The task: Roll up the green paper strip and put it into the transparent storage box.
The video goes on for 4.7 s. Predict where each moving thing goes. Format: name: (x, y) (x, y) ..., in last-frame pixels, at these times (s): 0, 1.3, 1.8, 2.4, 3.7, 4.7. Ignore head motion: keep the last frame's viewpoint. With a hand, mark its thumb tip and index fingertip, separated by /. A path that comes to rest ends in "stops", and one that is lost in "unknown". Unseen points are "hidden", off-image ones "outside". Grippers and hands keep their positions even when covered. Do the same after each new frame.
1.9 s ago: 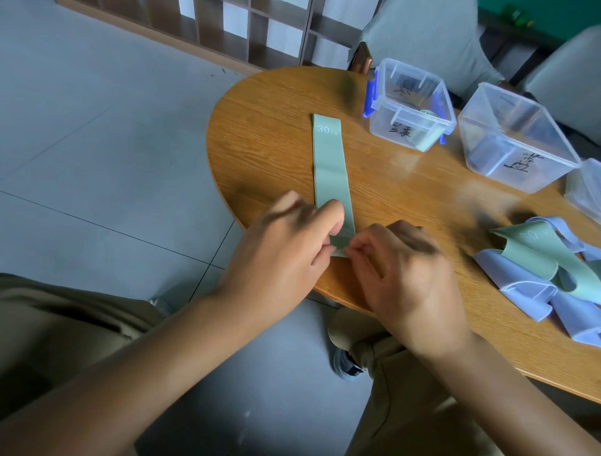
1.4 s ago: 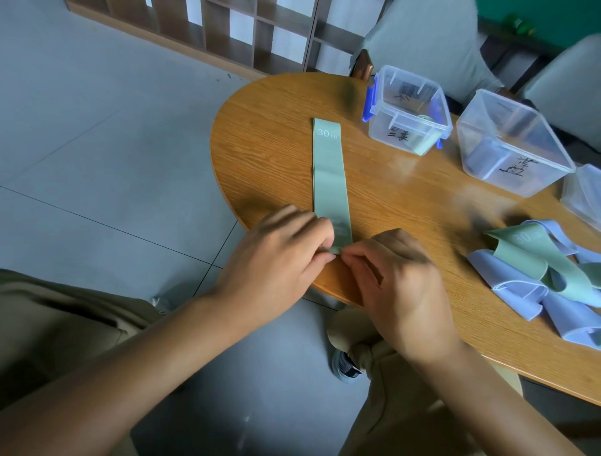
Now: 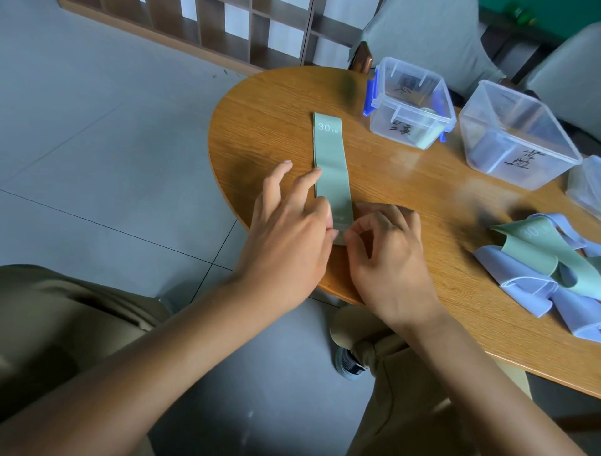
green 30 LB band: (332, 179) (325, 160) (321, 154) (330, 153) (331, 156) (326, 175)
left hand: (326, 234)/(320, 233) (291, 160)/(304, 141) (324, 177)/(318, 160) (322, 185)/(326, 169) (310, 195)/(309, 163) (305, 232)/(315, 203)
right hand: (354, 233)/(350, 237) (347, 162)/(342, 131) (344, 144)/(345, 119) (363, 180)/(358, 170) (353, 205)/(346, 189) (340, 240)/(337, 212)

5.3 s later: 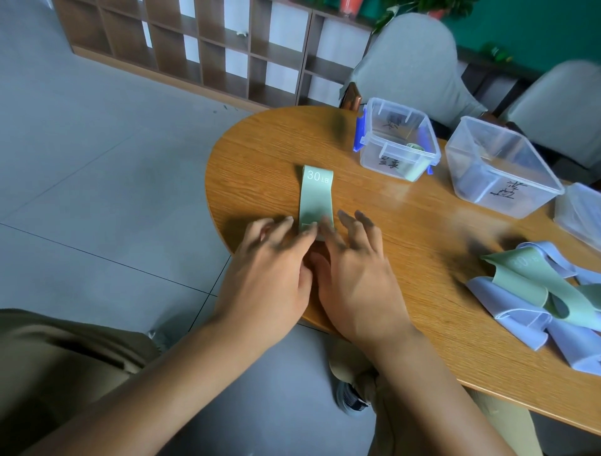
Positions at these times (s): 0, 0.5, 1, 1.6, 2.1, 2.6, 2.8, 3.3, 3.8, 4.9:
green 30 LB band: (316, 202) (314, 195) (313, 192) (310, 183) (311, 191) (312, 222) stops
left hand: (295, 259)/(306, 226) (278, 237)/(309, 206) (280, 234)/(284, 202) (277, 226)/(282, 197) (284, 220)/(284, 190) (318, 246)/(310, 225) (316, 248)/(312, 230) (304, 248)/(305, 210) (292, 262)/(288, 210) (289, 259)/(309, 224)
right hand: (320, 251)/(326, 218) (317, 262)/(314, 222) (312, 239)/(310, 208) (308, 202)/(308, 182) (325, 211)/(322, 172) (328, 250)/(323, 203) (333, 247)/(347, 208) (328, 265)/(353, 221) (324, 267)/(344, 218) (335, 258)/(330, 234)

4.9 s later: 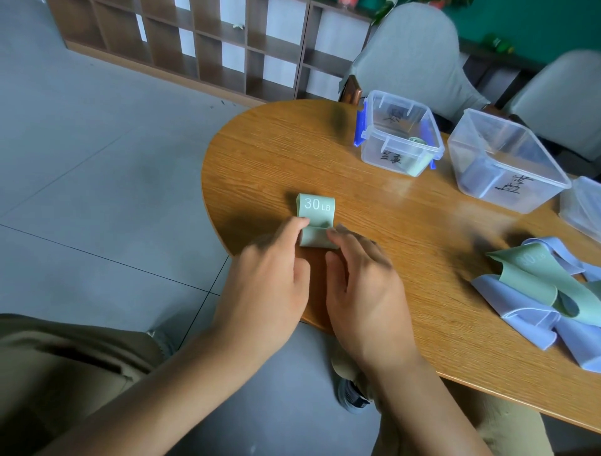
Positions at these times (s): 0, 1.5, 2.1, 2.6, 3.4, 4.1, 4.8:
green 30 LB band: (316, 222) (310, 208) (314, 198) (315, 190) (310, 180) (337, 196) (358, 183)
left hand: (290, 258)/(310, 222) (258, 219)/(271, 190) (255, 211)/(267, 189) (258, 205)/(268, 184) (275, 189)/(272, 167) (326, 201)/(325, 174) (341, 190)/(339, 166)
right hand: (337, 257)/(331, 233) (325, 240)/(320, 212) (315, 211)/(311, 180) (307, 202)/(308, 170) (311, 184)/(312, 141) (336, 202)/(328, 151) (372, 187)/(361, 179)

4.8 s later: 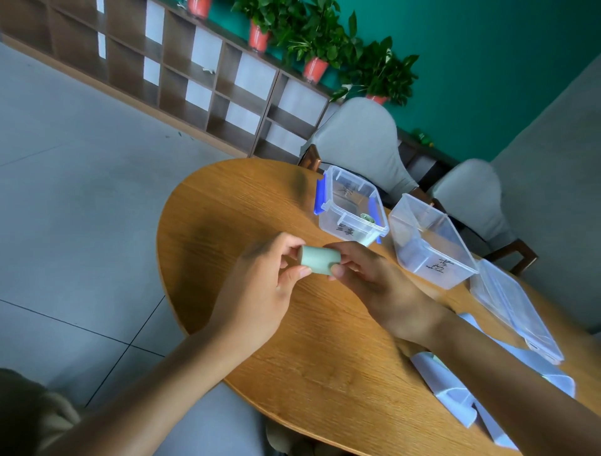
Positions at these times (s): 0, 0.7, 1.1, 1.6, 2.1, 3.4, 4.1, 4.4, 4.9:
green 30 LB band: (320, 260) (358, 197) (351, 197) (334, 215) stops
left hand: (306, 267)/(306, 244) (297, 269)/(290, 247) (300, 268)/(292, 241) (302, 267)/(294, 241) (301, 270)/(293, 246) (302, 269)/(297, 254) (320, 299)/(316, 287) (322, 308)/(318, 296) (323, 309)/(319, 297)
right hand: (334, 266)/(324, 256) (378, 199)/(377, 206) (360, 195)/(365, 187) (344, 205)/(339, 201) (346, 206)/(336, 204) (355, 190)/(342, 191) (401, 270)/(382, 270) (433, 316)/(418, 314) (426, 330)/(428, 319)

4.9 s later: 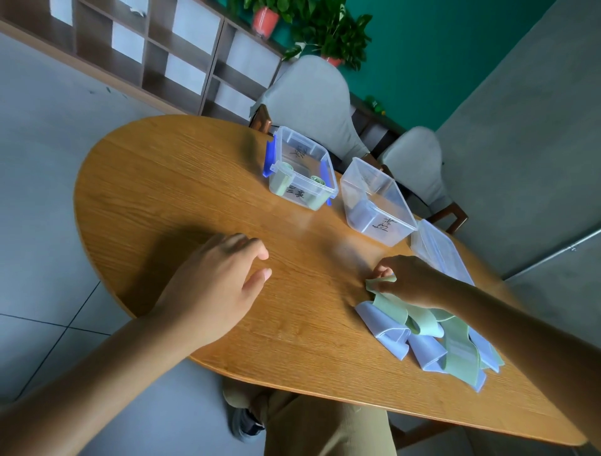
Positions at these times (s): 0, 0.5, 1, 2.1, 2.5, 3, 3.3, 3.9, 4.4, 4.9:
green 30 LB band: (406, 307) (381, 286) (321, 280) (269, 248) (243, 228) (218, 239) (216, 225) (231, 208) (224, 239) (218, 240)
left hand: (270, 266)/(267, 256) (269, 263)/(267, 254) (273, 249)/(272, 248) (234, 194)/(249, 206) (173, 147)/(201, 169) (163, 149)/(177, 175) (146, 142)/(173, 163) (157, 125)/(170, 115) (219, 164)/(226, 146) (215, 170)/(220, 138)
right hand: (370, 283)/(372, 273) (356, 253)/(353, 246) (292, 252)/(287, 230) (239, 222)/(238, 224) (233, 225)/(226, 227) (229, 228)/(227, 230) (217, 235)/(198, 233) (238, 243)/(219, 227) (247, 275)/(246, 249) (237, 290)/(247, 265)

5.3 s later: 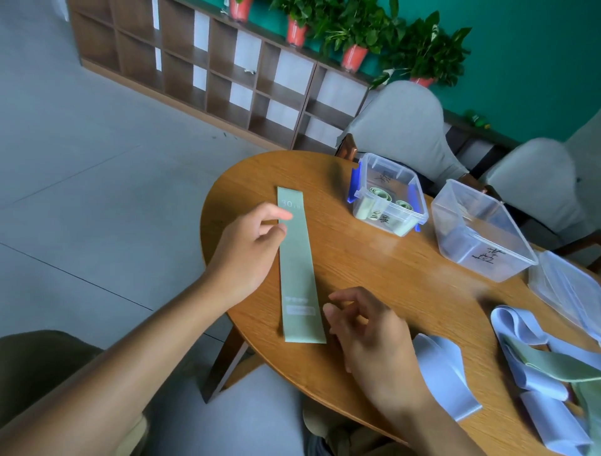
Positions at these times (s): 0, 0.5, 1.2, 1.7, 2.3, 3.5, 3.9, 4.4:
green 30 LB band: (298, 265) (298, 265) (299, 264) (297, 265) (296, 263) (295, 263) (295, 260) (294, 249)
left hand: (281, 221)/(294, 211) (301, 313)/(300, 302) (306, 350)/(296, 338) (305, 350)/(293, 346) (303, 335)/(287, 340) (299, 334)/(284, 337) (298, 324)/(285, 328) (292, 291)/(282, 287)
right hand: (330, 304)/(331, 301) (322, 334)/(328, 315) (338, 331)/(338, 317) (317, 348)/(318, 343) (314, 332)/(319, 334) (320, 335)/(319, 336) (317, 324)/(315, 323) (313, 291)/(311, 278)

